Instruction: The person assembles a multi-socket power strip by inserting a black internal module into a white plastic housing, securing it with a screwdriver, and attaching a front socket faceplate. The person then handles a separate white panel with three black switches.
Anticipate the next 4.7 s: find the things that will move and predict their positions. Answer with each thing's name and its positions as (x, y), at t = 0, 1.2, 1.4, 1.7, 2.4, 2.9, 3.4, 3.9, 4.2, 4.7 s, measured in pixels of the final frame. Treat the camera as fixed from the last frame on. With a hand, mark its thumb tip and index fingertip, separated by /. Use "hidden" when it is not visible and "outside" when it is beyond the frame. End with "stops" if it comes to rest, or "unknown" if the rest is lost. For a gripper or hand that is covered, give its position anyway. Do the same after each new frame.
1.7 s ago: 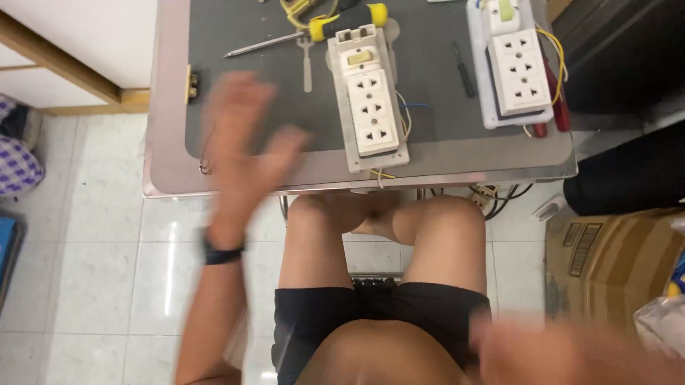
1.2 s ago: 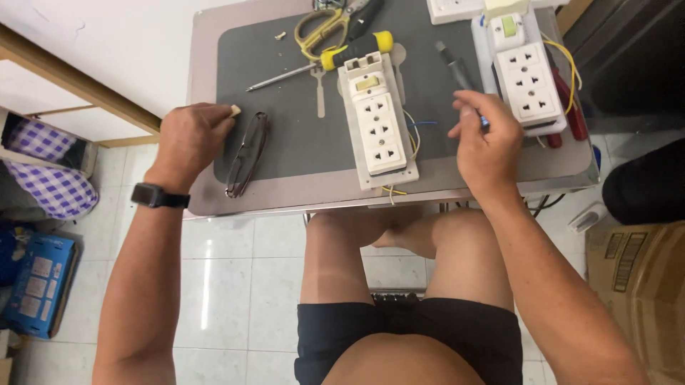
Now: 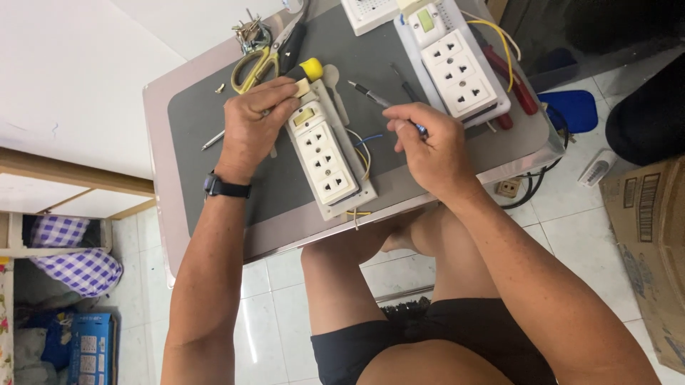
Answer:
cream power strip with yellowish switch: (324, 153) (324, 153) (324, 153) (324, 153) (315, 149) (230, 153) (112, 166) (161, 158) stops
precision screwdriver with blue cap: (385, 106) (382, 113) (386, 109) (387, 110) (389, 113) (387, 114) (383, 116) (380, 115) (382, 113) (380, 121)
small beige plastic cover piece: (302, 88) (307, 92) (306, 91) (307, 95) (288, 106) (214, 80) (89, 113) (144, 112) (144, 110) (149, 108)
left hand: (297, 98)/(297, 85) (294, 106)/(300, 90) (290, 101)/(298, 88) (293, 99)/(298, 83) (349, 192)/(307, 156) (211, 211)/(184, 175) (112, 203)/(73, 183) (180, 186)/(149, 175) (180, 186)/(149, 173) (374, 85)/(337, 41)
right hand: (402, 121)/(387, 115) (399, 126)/(383, 121) (402, 123)/(387, 117) (404, 122)/(390, 117) (406, 126)/(390, 119) (404, 128)/(389, 119) (400, 128)/(386, 120) (398, 127)/(385, 119) (400, 124)/(388, 114) (392, 137)/(377, 129)

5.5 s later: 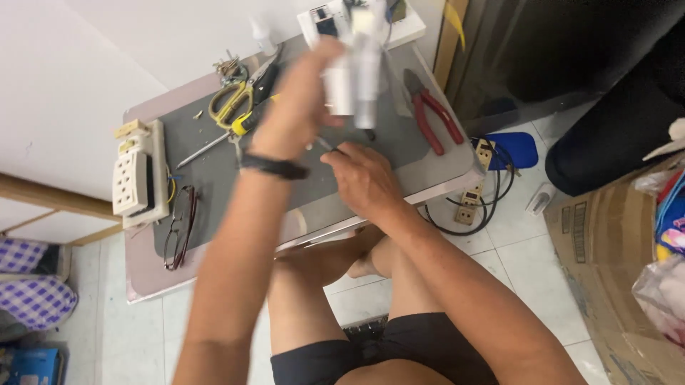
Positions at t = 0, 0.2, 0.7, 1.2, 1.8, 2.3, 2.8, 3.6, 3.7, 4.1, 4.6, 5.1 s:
white power strip with green switch: (355, 66) (259, 55) (323, 84) (273, 101) (370, 113) (390, 112) stops
white panel with three black switches: (348, 26) (348, 26) (348, 26) (348, 26) (348, 26) (348, 26) (348, 26) (348, 26) (348, 26) (348, 26) (359, 18) outside
precision screwdriver with blue cap: (329, 147) (326, 145) (340, 125) (352, 108) (505, 182) (455, 169) (389, 158) (317, 145) stops
small black screwdriver: (369, 133) (369, 133) hidden hidden (498, 181) (450, 168) (332, 99) (358, 125) stops
left hand: (339, 50)/(347, 67) (229, 43)/(207, 68) (291, 68)/(303, 71) (241, 108)/(275, 69) (380, 117)/(348, 90) (390, 146)/(365, 119) (228, 278)/(221, 266) (168, 244)/(156, 234) (169, 242)/(155, 232) (190, 217)/(166, 207) (335, 49)/outside (321, 6)/outside
right hand: (345, 164)/(326, 160) (347, 162)/(327, 162) (348, 171)/(330, 172) (359, 134)/(349, 119) (497, 213)/(487, 198) (442, 188)/(436, 173) (350, 130)/(344, 127) (328, 162)/(318, 157) (329, 161)/(318, 155) (329, 162)/(316, 156) (334, 169)/(315, 159) (334, 166)/(318, 158)

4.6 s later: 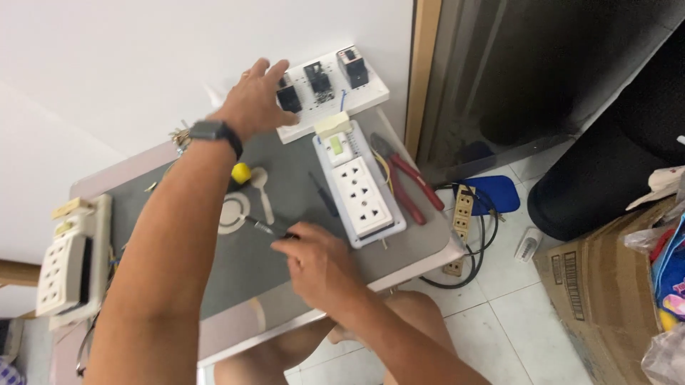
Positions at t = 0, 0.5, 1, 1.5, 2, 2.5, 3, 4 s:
white panel with three black switches: (319, 90) (309, 60) (157, 125) (209, 281) (250, 275) (253, 274) (254, 272) (249, 278)
precision screwdriver with blue cap: (272, 231) (275, 231) (280, 212) (288, 206) (289, 214) (285, 229) (288, 222) (280, 216)
left hand: (295, 121)/(284, 65) (278, 80)/(264, 46) (99, 189)/(43, 119) (158, 361)/(120, 310) (206, 337)/(161, 283) (194, 349)/(136, 302) (190, 349)/(130, 306) (191, 344)/(145, 292)
right hand: (295, 254)/(274, 243) (295, 251)/(277, 242) (308, 236)/(288, 225) (305, 233)/(294, 213) (304, 235)/(297, 210) (296, 237)/(300, 235) (300, 234)/(300, 228) (296, 232)/(294, 218)

